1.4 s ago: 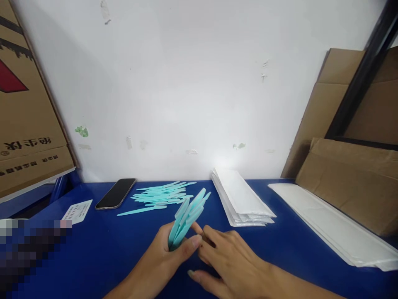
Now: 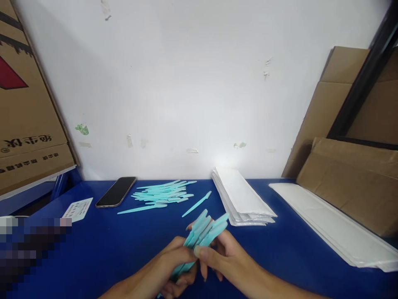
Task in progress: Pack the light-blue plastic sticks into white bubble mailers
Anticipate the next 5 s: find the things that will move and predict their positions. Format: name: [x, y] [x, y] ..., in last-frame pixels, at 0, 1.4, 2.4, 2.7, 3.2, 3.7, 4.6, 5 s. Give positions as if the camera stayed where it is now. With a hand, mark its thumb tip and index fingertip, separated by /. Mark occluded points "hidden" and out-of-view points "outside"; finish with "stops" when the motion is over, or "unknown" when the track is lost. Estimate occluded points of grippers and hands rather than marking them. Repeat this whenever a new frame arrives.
bundle of light-blue plastic sticks: [196, 245] [203, 253] stops
light-blue plastic stick: [142, 209] hidden [149, 222] [151, 222] [135, 222] [167, 216] [167, 221] [155, 221]
light-blue plastic stick: hidden hidden hidden [142, 259] [156, 244] [169, 215] [175, 218] [169, 217]
light-blue plastic stick: [197, 204] [197, 204] [197, 204] [197, 204] [197, 204] [197, 204] [193, 208] [191, 212]
left hand: [200, 249]/[200, 267] [148, 207]/[157, 205] [167, 209]/[169, 207] [164, 227]/[160, 233] [160, 213]/[153, 218] [166, 220]/[172, 218] [180, 220]/[182, 218] [170, 220]/[174, 210]
right hand: [196, 246]/[191, 239] [205, 225]/[202, 241] [203, 228]/[201, 242] [203, 228]/[201, 242] [203, 230]/[202, 244] [202, 230]/[202, 246] stops

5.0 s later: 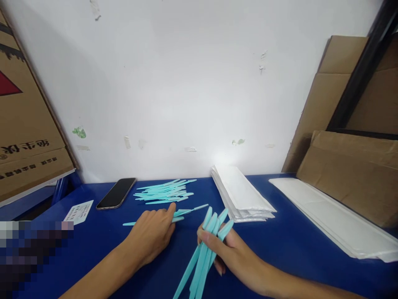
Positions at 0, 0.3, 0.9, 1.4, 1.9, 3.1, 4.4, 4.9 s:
bundle of light-blue plastic sticks: [203, 252] [206, 251] [221, 234] [219, 232] [221, 231] [213, 238] [206, 234] [158, 218]
light-blue plastic stick: [155, 221] [175, 216] [180, 217] [200, 240] [199, 242] [188, 220] hidden hidden
light-blue plastic stick: [169, 216] [174, 212] [182, 219] [200, 245] [199, 246] [186, 237] hidden hidden
light-blue plastic stick: [190, 210] [186, 200] [187, 206] [216, 229] [216, 229] hidden hidden hidden
left hand: [170, 219]/[174, 209] [183, 209]/[176, 229] [197, 230]/[191, 231] [216, 249]/[215, 247] [214, 246]/[213, 249] [200, 228]/[203, 231] [216, 261]/[224, 247] [178, 211]/[176, 217]
right hand: [201, 230]/[202, 246] [203, 231]/[202, 245] [213, 222]/[215, 239] [209, 226]/[205, 235] [210, 224]/[207, 237] [207, 222]/[206, 237] [200, 233]/[201, 244] [202, 230]/[197, 223]

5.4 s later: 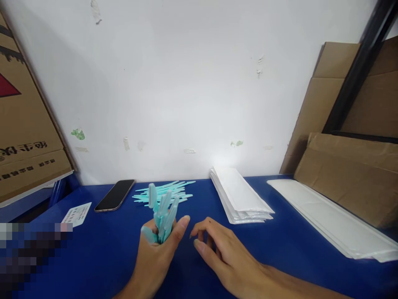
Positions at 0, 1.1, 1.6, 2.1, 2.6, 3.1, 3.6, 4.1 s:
bundle of light-blue plastic sticks: [162, 221] [173, 232] [170, 233] [182, 241] [202, 272] [205, 261] [199, 247] [197, 246]
left hand: [188, 216]/[175, 241] [198, 226]/[187, 241] [195, 227]/[188, 241] [194, 239]/[193, 254] [210, 282]/[210, 282] [209, 263]/[224, 268] [203, 254]/[193, 269] [201, 252]/[192, 266]
right hand: [198, 245]/[192, 240] [201, 250]/[193, 226] [201, 266]/[196, 215] [197, 292]/[194, 218] outside/[177, 245] [200, 255]/[197, 265] [202, 257]/[205, 210] [210, 262]/[198, 224]

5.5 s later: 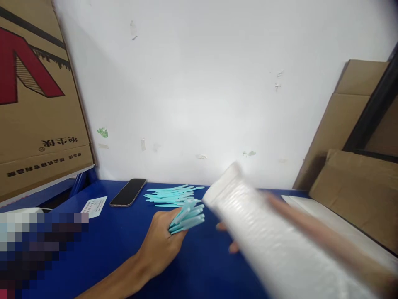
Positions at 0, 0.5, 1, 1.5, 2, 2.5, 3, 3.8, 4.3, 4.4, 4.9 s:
bundle of light-blue plastic sticks: [182, 219] [177, 218] [180, 223] [181, 221] [185, 229] [185, 234] [187, 236] [190, 235] [192, 237] [192, 240] [193, 252]
white bubble mailer: hidden [249, 269] [239, 273] [224, 280] [226, 281] [231, 285] [230, 282] [236, 284] [239, 286] [240, 286] [235, 286]
left hand: [188, 218]/[177, 234] [171, 210]/[173, 216] [182, 207]/[173, 211] [173, 200]/[179, 202] [179, 207]/[184, 208] [178, 217]/[179, 221] [186, 218]/[178, 225] [173, 214]/[191, 210] [179, 215]/[191, 213] [182, 217]/[192, 216] [194, 231]/[197, 229]

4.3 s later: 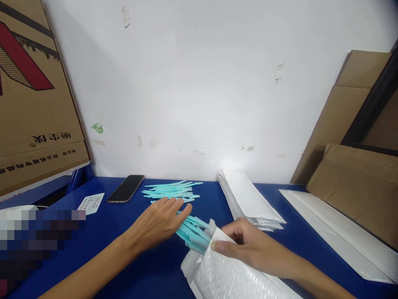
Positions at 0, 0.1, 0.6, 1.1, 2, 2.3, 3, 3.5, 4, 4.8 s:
bundle of light-blue plastic sticks: [190, 232] [190, 234] [191, 246] [193, 251] [206, 198] [224, 163] hidden hidden hidden hidden
white bubble mailer: [236, 278] [237, 278] [232, 278] [225, 278] [237, 249] [237, 231] [216, 226] [198, 242] [199, 250] [197, 257]
left hand: [176, 210]/[189, 208] [180, 212]/[190, 211] [192, 226]/[195, 224] [193, 226]/[204, 219] [183, 208]/[189, 190] [180, 214]/[196, 209] [211, 250]/[209, 211] [192, 208]/[196, 205] [184, 201]/[186, 200] [187, 210]/[187, 209]
right hand: [215, 252]/[238, 257] [214, 250]/[238, 257] [212, 246]/[234, 258] [209, 245]/[216, 264] [226, 204]/[223, 222] [244, 174]/[231, 180] [244, 173]/[226, 170] [211, 201]/[201, 196] [215, 202]/[211, 202] [208, 213]/[199, 208]

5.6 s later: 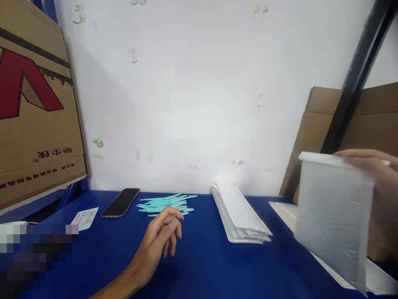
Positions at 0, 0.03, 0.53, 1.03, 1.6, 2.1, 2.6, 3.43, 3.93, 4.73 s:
white bubble mailer: [335, 218] [334, 218] [278, 225] [282, 225] [280, 226] stops
small bunch of light-blue plastic sticks: hidden hidden hidden hidden hidden [164, 215] [166, 215] [159, 224] [165, 200] [163, 226]
thin stack of flat white mailers: [333, 252] [333, 252] [333, 252] [333, 252] [333, 252] [327, 244] [321, 247] [318, 245] [313, 243] [313, 243]
left hand: [178, 217]/[181, 219] [178, 217]/[182, 220] [180, 219]/[184, 223] [180, 222]/[185, 230] [162, 219]/[166, 203] [167, 217]/[170, 214] [167, 216]/[169, 214] [162, 225]/[165, 226] [166, 200]/[165, 211] unknown
right hand: [344, 158]/[333, 155] [333, 161]/[322, 161] [241, 189]/[243, 189] [257, 207]/[261, 204] [254, 198]/[262, 202] [266, 197]/[272, 200] [287, 206]/[292, 205] [278, 197]/[287, 204] [277, 175]/[274, 173] [162, 210]/[148, 188]

